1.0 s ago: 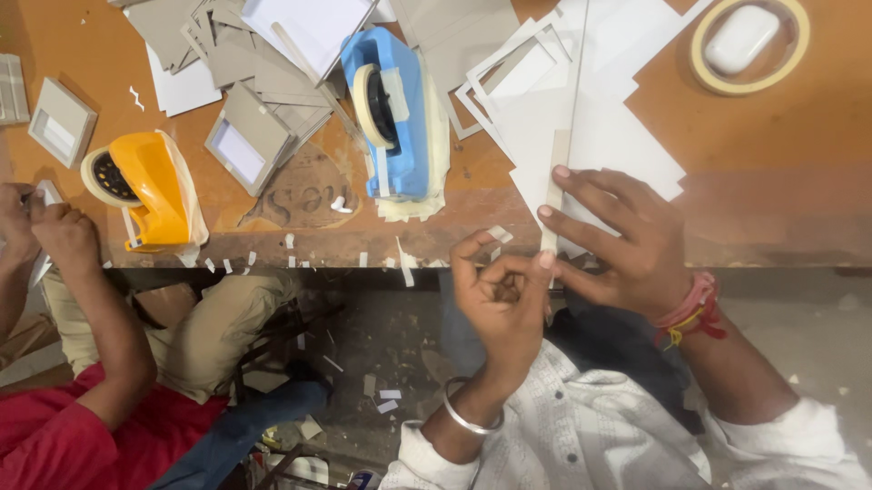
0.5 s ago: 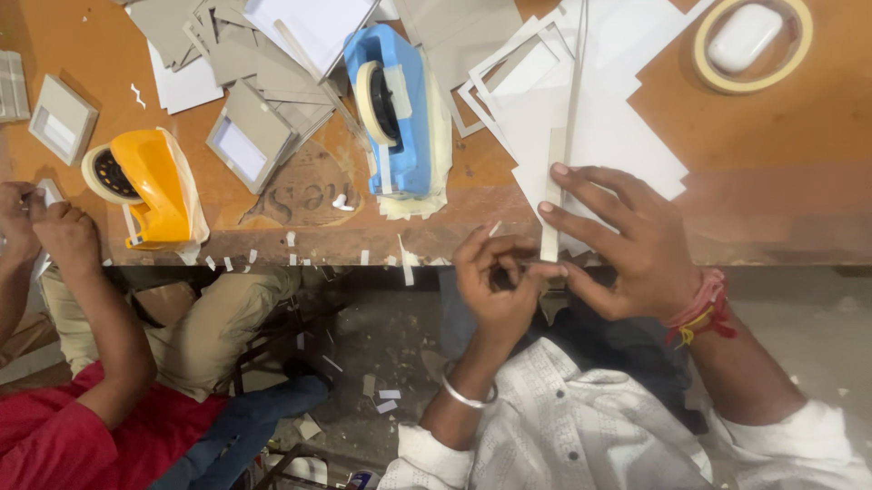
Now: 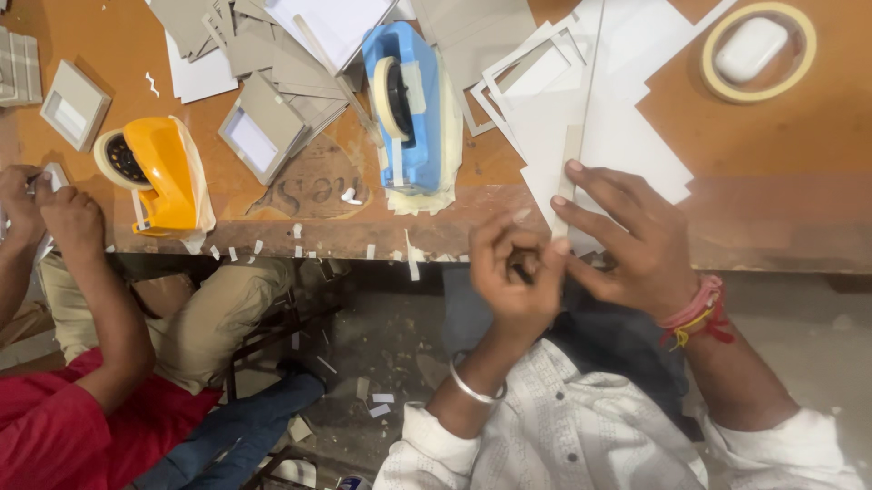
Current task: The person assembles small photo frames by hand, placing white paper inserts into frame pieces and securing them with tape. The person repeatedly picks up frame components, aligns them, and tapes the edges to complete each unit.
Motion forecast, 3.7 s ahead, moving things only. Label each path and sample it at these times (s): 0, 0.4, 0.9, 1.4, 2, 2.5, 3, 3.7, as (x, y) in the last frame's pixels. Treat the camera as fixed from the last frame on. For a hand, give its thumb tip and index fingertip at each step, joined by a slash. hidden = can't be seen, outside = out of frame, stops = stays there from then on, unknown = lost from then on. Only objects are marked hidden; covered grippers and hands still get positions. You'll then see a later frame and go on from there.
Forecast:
grey and white cardboard photo frame: (575, 142) (573, 142) (589, 144) (586, 146) (603, 158) (608, 159) (608, 164) (606, 167)
small piece of tape: (520, 215) (530, 250) (478, 234) (482, 244) (490, 240) (494, 236) (553, 294) hidden
left hand: (561, 238)/(517, 211) (572, 243)/(524, 240) (540, 263)/(479, 236) (545, 265)/(481, 241) (554, 279)/(490, 239) (560, 276)/(491, 234) (561, 291)/(541, 269) (568, 281)/(534, 236)
right hand: (564, 248)/(555, 201) (571, 246)/(553, 203) (613, 253)/(637, 248) (568, 274)/(573, 255) (569, 274)/(570, 262) (573, 278)/(576, 269) (571, 279)/(578, 267) (573, 283)/(590, 265)

